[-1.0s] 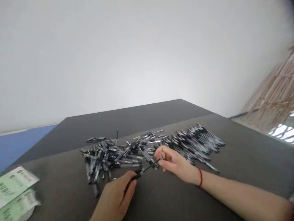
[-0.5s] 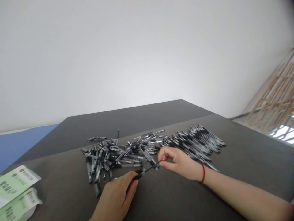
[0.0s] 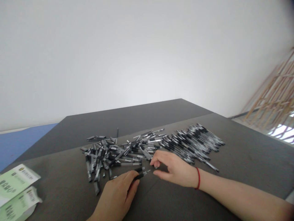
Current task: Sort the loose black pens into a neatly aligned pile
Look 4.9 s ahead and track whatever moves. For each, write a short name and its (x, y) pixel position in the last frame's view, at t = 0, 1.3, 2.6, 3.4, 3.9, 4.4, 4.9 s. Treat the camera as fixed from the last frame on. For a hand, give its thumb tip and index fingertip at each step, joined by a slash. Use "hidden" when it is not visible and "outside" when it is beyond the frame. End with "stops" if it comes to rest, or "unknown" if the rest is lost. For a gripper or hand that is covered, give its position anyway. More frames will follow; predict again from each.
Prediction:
black gel pen with clear barrel: (139, 176) (140, 176) (142, 180) (143, 182) (145, 184) stops
silver pen tip cone: hidden hidden (149, 177) (151, 180) (152, 181) (151, 183) (150, 184)
left hand: (137, 182)/(140, 178) (136, 181)/(140, 182) (139, 184)/(142, 184) (139, 187)/(142, 187) (139, 188)/(142, 187) (139, 189)/(142, 189) (140, 190)/(143, 190)
right hand: (157, 172)/(154, 167) (108, 138)/(108, 138) (150, 179)/(152, 179) (150, 182)/(154, 185) (150, 185)/(154, 185) (150, 186)/(154, 188) (151, 186)/(155, 189)

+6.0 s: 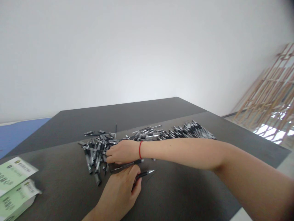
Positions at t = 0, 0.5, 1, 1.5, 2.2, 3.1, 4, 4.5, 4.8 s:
black gel pen with clear barrel: (142, 174) (143, 175) (142, 173) (142, 173) (146, 177) (170, 143) (175, 147) (178, 149) (178, 149)
black gel pen with clear barrel: (127, 166) (127, 166) (127, 166) (127, 166) (127, 166) (138, 161) (138, 162) (136, 165) (137, 168)
clear and black pen cap: hidden hidden (151, 153) (157, 167) (151, 176) hidden hidden hidden hidden
left hand: (136, 179)/(138, 179) (136, 179)/(139, 179) (135, 177)/(137, 180) (136, 177)/(138, 180) (142, 182)/(146, 181) (132, 170)/(138, 165) (131, 170)/(138, 164) (131, 171)/(138, 166) (132, 170)/(137, 171)
right hand: (113, 162)/(113, 164) (110, 165)/(107, 167) (154, 154)/(151, 155) (156, 171)/(153, 171) (152, 180)/(154, 176) (171, 146)/(169, 148) (163, 135)/(163, 135) (156, 130)/(155, 131) (152, 130)/(153, 131)

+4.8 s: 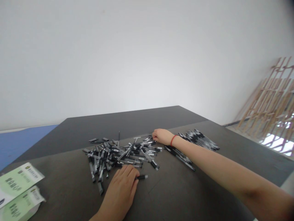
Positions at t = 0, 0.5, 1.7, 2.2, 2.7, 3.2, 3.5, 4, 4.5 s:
thin ink refill: hidden hidden (157, 166) (158, 168) (158, 168) (158, 170) (156, 171) (153, 175) hidden
right hand: (155, 138)/(155, 140) (149, 141)/(148, 141) (169, 161)/(169, 163) (169, 163)/(170, 165) (169, 162)/(169, 165) (166, 167)/(166, 169) (163, 173)/(162, 166) (153, 181)/(152, 172) (153, 166)/(146, 163)

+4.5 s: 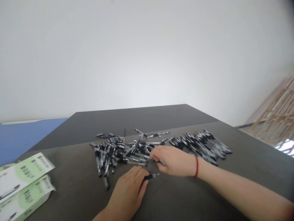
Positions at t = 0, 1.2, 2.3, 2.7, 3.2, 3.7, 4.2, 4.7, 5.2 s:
black gel pen with clear barrel: (148, 177) (144, 170) (146, 175) stops
clear and black pen cap: hidden (156, 166) (156, 173) (161, 168) (162, 173) (158, 173) (158, 173) (158, 173) hidden
left hand: (144, 181)/(149, 179) (142, 175)/(146, 175) (142, 180)/(147, 178) stops
right hand: (158, 166)/(151, 162) (158, 168)/(157, 165) (158, 176)/(156, 173) (161, 170)/(161, 173) (165, 177)/(162, 173) (135, 140)/(136, 139) (149, 153)/(148, 152) (158, 170)/(157, 170) (156, 174)/(157, 175)

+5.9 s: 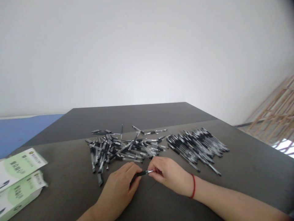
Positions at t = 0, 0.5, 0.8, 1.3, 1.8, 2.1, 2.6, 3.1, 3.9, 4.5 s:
black gel pen with clear barrel: (142, 173) (141, 173) (141, 173) (141, 173) (141, 173) (139, 171) (143, 175) (144, 178) (165, 174) hidden
clear and black pen cap: hidden hidden hidden hidden hidden (155, 169) (155, 173) (151, 176) hidden hidden
right hand: (151, 174)/(152, 174) (150, 173)/(152, 174) (150, 176)/(150, 172) (149, 173)/(152, 174) (149, 174)/(152, 175) (157, 173)/(156, 169) (155, 177)/(155, 175) (152, 181)/(152, 179) (166, 158)/(165, 159) (157, 160)/(162, 159)

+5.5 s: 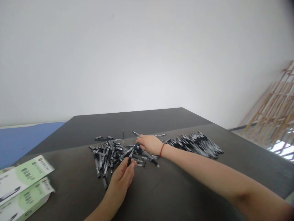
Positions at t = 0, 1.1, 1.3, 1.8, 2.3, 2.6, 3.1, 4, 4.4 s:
black gel pen with clear barrel: (130, 161) (134, 160) (136, 160) (142, 171) (142, 170) (142, 171) (142, 172) (144, 174) (143, 175)
thin ink refill: hidden hidden (139, 139) (156, 158) (155, 160) (156, 160) (158, 161) (153, 168) (152, 170)
left hand: (135, 163)/(136, 167) (135, 164)/(139, 168) (135, 164)/(140, 169) (141, 174)/(143, 178) (141, 174)/(144, 179) (141, 174)/(144, 180) (142, 176)/(143, 182) (142, 179)/(143, 182) (141, 178)/(143, 180)
right hand: (141, 145)/(138, 144) (134, 142)/(135, 143) (143, 139)/(143, 139) (165, 150)/(159, 151) (164, 153)/(159, 154) (164, 154)/(159, 155) (164, 160)/(164, 158) (159, 166)/(159, 163) (163, 153)/(161, 153)

